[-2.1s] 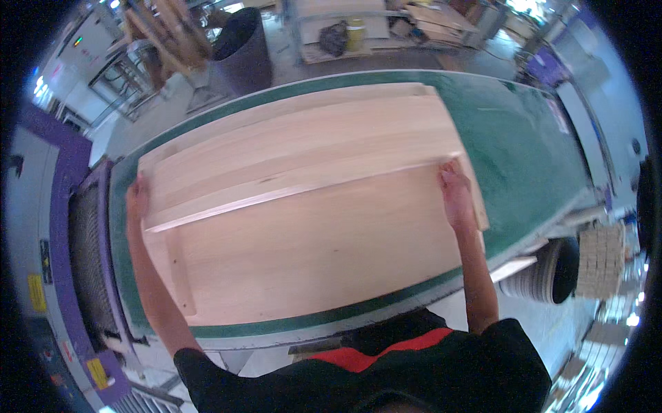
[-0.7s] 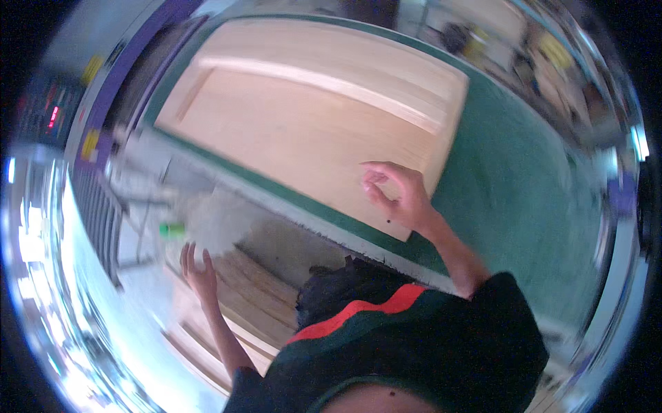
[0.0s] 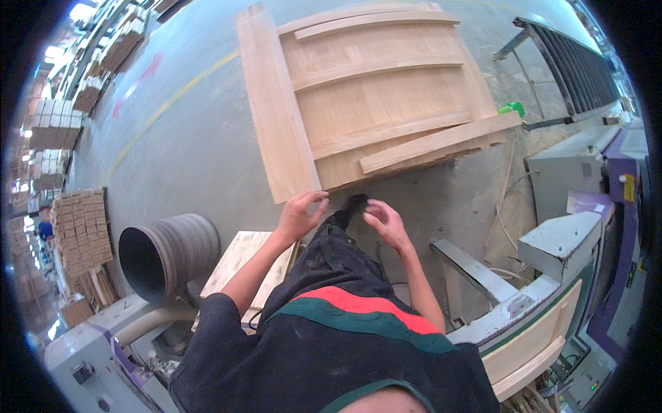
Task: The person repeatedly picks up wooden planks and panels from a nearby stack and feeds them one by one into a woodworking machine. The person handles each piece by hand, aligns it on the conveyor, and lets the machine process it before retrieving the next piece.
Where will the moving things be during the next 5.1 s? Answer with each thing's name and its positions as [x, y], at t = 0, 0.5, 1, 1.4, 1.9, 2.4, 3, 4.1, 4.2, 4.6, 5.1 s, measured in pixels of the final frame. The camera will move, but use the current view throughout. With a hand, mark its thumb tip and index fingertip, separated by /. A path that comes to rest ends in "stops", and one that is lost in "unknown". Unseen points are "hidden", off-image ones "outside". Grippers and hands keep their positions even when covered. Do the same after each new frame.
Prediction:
bunch of curved wooden slats: [286, 108] [280, 92] [281, 86] [285, 86] [295, 99] [323, 137] [436, 119] [514, 280] [542, 273] [628, 201] hidden
bunch of curved wooden slats: [263, 114] [260, 97] [258, 96] [255, 97] [264, 93] stops
left hand: [323, 203]/[324, 195] [283, 158]/[262, 158] [289, 158]/[267, 159] [289, 158]/[265, 159] [284, 156]/[255, 152] [301, 123]/[331, 119] [376, 96]/[422, 95] [567, 137]/[589, 149] [571, 140]/[595, 151] unknown
right hand: [366, 217]/[370, 203] [296, 182]/[313, 177] [313, 170]/[318, 171] [321, 162]/[329, 163] [338, 185]/[339, 178] [382, 259]/[393, 230] [424, 296]/[482, 285] [449, 375]/[495, 401] [471, 370]/[510, 383] unknown

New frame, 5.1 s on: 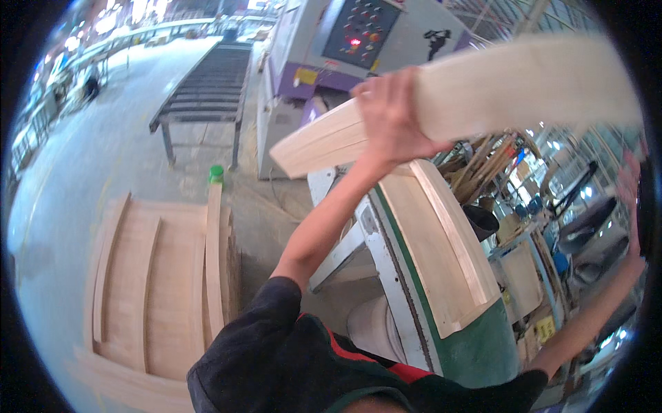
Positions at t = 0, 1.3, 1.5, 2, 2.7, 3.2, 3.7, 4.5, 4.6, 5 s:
bunch of curved wooden slats: [434, 103] [454, 221] [452, 215] [421, 218] [386, 244] [417, 248] [429, 221] [383, 261] [386, 271] [446, 232]
left hand: [443, 133]/[417, 73] [444, 223]/[448, 223] [444, 220]/[449, 216] [376, 179]/[385, 152] [360, 154]/[367, 144] [391, 166]/[396, 157] [399, 148]/[399, 159] [405, 144]/[410, 157] [409, 146]/[410, 158] [419, 203]/[441, 200]

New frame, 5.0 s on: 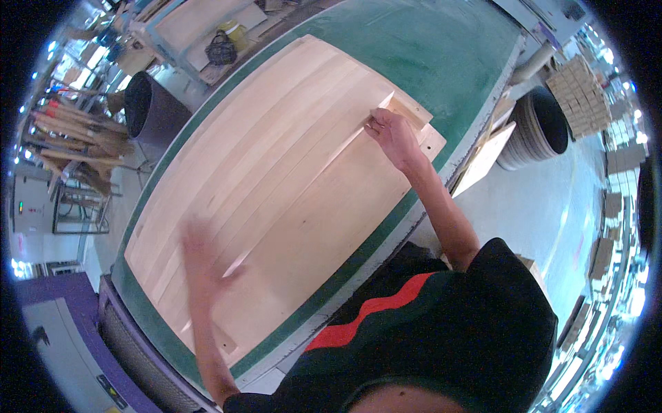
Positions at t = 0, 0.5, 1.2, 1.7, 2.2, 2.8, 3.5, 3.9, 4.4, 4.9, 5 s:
bunch of curved wooden slats: [269, 191] [251, 200] stops
bunch of curved wooden slats: hidden hidden hidden [547, 326] [541, 316] [545, 317] [549, 317] [542, 315] [544, 352] hidden hidden
left hand: [229, 260]/[193, 223] [262, 245]/[228, 213] [360, 320]/[350, 326] [488, 311]/[486, 317] [547, 280]/[549, 283] [524, 278]/[534, 278] [507, 295]/[492, 314] [504, 282]/[490, 299] [507, 333]/[496, 357] [539, 370]/[514, 409] [551, 360]/[531, 406]
right hand: [381, 117]/[373, 117] [399, 131]/[394, 125] [381, 209]/[378, 215] [421, 314]/[418, 313] [503, 273]/[490, 273] [484, 281]/[476, 277] [474, 263]/[464, 279] [474, 256]/[467, 273] [479, 318]/[459, 338] [481, 305]/[454, 326] [475, 293]/[449, 313]

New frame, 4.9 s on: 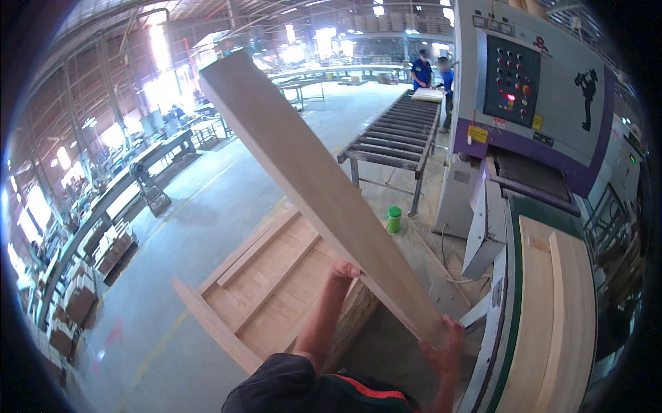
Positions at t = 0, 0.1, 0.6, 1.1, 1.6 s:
bunch of curved wooden slats: [329, 204] [305, 222] [348, 239] [433, 247] [510, 270]
left hand: [346, 278]/[359, 229] [346, 291]/[367, 230] [352, 280]/[376, 248] [415, 270]/[442, 250] [503, 267]/[514, 282]
right hand: [412, 344]/[440, 319] [423, 352]/[448, 327] [424, 356]/[415, 346] [425, 392]/[419, 383] outside

